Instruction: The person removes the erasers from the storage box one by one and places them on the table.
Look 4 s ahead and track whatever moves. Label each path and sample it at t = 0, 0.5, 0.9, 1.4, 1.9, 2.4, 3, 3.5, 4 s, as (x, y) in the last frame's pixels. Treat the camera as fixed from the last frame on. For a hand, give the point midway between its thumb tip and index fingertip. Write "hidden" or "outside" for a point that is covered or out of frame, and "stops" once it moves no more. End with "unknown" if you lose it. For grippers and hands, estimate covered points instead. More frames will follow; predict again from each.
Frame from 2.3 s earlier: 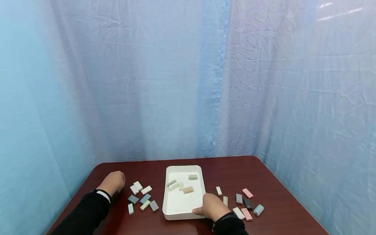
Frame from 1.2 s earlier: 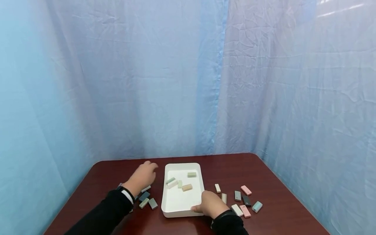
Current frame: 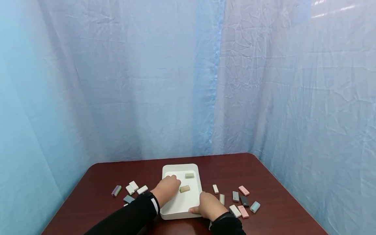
white eraser: hidden hidden hidden (158, 170) (155, 182) (154, 183) (150, 183) stops
pale green eraser: (177, 187) (177, 187) (177, 187) (177, 187) (177, 187) (177, 187) (180, 194) (183, 199) (181, 202)
left hand: (177, 185) (179, 189) (178, 189) (161, 171) (157, 182) (157, 181) (185, 186) (187, 200) (184, 204)

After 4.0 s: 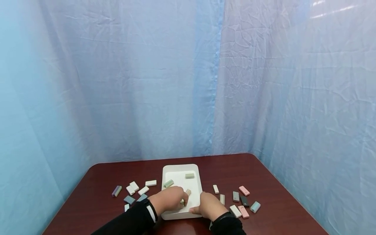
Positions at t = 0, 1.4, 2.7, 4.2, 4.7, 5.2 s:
pale green eraser: (182, 202) hidden (146, 210) stops
left hand: (184, 205) (137, 206) (158, 198) unknown

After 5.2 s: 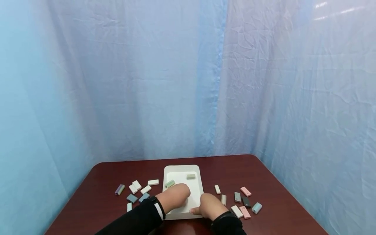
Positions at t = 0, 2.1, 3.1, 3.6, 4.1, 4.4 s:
left hand: (184, 200) (129, 192) (177, 188) (180, 192) (178, 191) unknown

